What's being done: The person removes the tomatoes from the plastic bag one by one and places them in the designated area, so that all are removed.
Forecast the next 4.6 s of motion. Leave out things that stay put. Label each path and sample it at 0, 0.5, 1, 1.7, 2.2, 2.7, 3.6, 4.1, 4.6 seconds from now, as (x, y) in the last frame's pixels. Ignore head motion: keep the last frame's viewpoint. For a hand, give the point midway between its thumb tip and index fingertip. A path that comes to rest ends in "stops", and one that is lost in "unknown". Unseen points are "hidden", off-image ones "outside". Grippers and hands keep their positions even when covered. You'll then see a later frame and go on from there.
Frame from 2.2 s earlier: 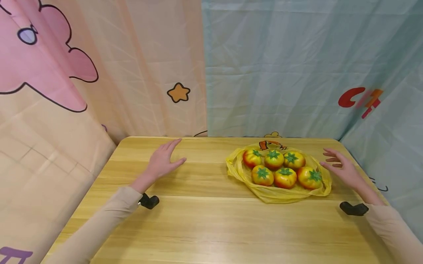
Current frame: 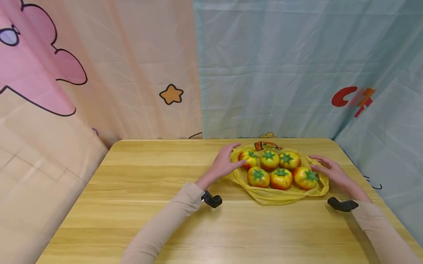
yellow-red tomato: (258, 177) (258, 177) (258, 177) (259, 178) (258, 178) (258, 179) (256, 176) (250, 173) (236, 169)
left hand: (243, 152) (250, 159) (257, 170) (260, 177) (261, 178) (260, 179) (258, 176) (251, 173) (237, 169)

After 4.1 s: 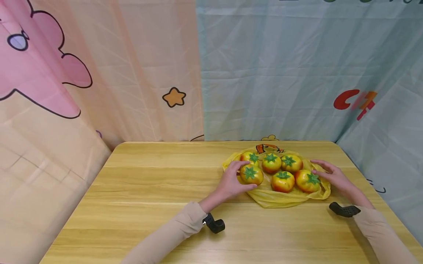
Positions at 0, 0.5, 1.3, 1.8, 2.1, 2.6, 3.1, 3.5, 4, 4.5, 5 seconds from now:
yellow-red tomato: (251, 175) (238, 171) (212, 162) (209, 159) stops
left hand: (252, 175) (239, 171) (212, 161) (208, 157) (209, 157) (211, 156) (211, 157) (210, 157) (208, 156) (218, 151) (234, 151)

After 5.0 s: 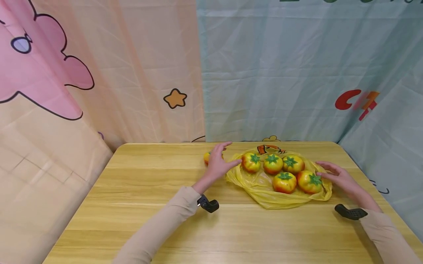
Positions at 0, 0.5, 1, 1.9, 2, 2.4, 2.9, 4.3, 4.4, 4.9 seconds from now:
yellow-red tomato: (252, 162) (252, 162) (252, 162) (251, 161) (251, 161) (251, 161) (251, 160) (232, 161) (230, 162) (215, 161)
left hand: (236, 152) (247, 153) (252, 156) (253, 159) (253, 159) (252, 160) (252, 159) (234, 161) (231, 161) (216, 162)

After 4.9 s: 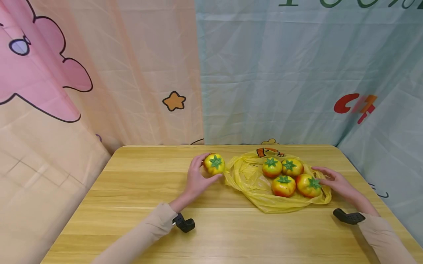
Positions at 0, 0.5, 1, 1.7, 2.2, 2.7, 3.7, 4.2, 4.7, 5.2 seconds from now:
yellow-red tomato: (214, 164) (199, 162) (188, 162) (188, 161) (190, 161) stops
left hand: (215, 165) (198, 162) (187, 161) (186, 161) (188, 161) (188, 160) (190, 160) (188, 157) (198, 155) (217, 159)

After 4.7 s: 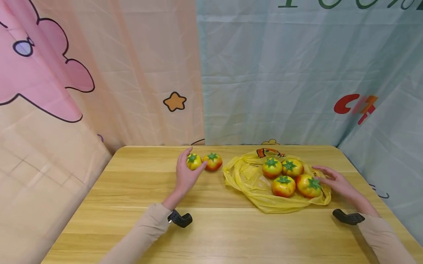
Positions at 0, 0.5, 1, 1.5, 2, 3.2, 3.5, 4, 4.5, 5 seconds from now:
left hand: (198, 155) (217, 159) (247, 166) (267, 172) (279, 179) (283, 186) (284, 187) (283, 187) (283, 188) (279, 186)

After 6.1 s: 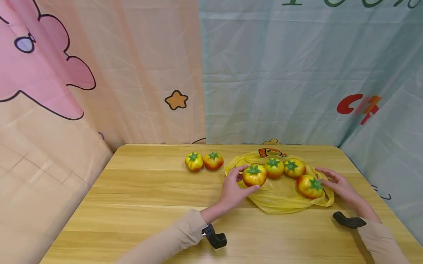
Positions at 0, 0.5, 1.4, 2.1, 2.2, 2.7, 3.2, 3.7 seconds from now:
yellow-red tomato: (254, 175) (235, 172) (194, 170) (169, 169) (168, 169) (170, 163) (171, 162) (174, 162)
left hand: (253, 176) (233, 174) (191, 173) (165, 172) (164, 171) (166, 165) (168, 163) (170, 163)

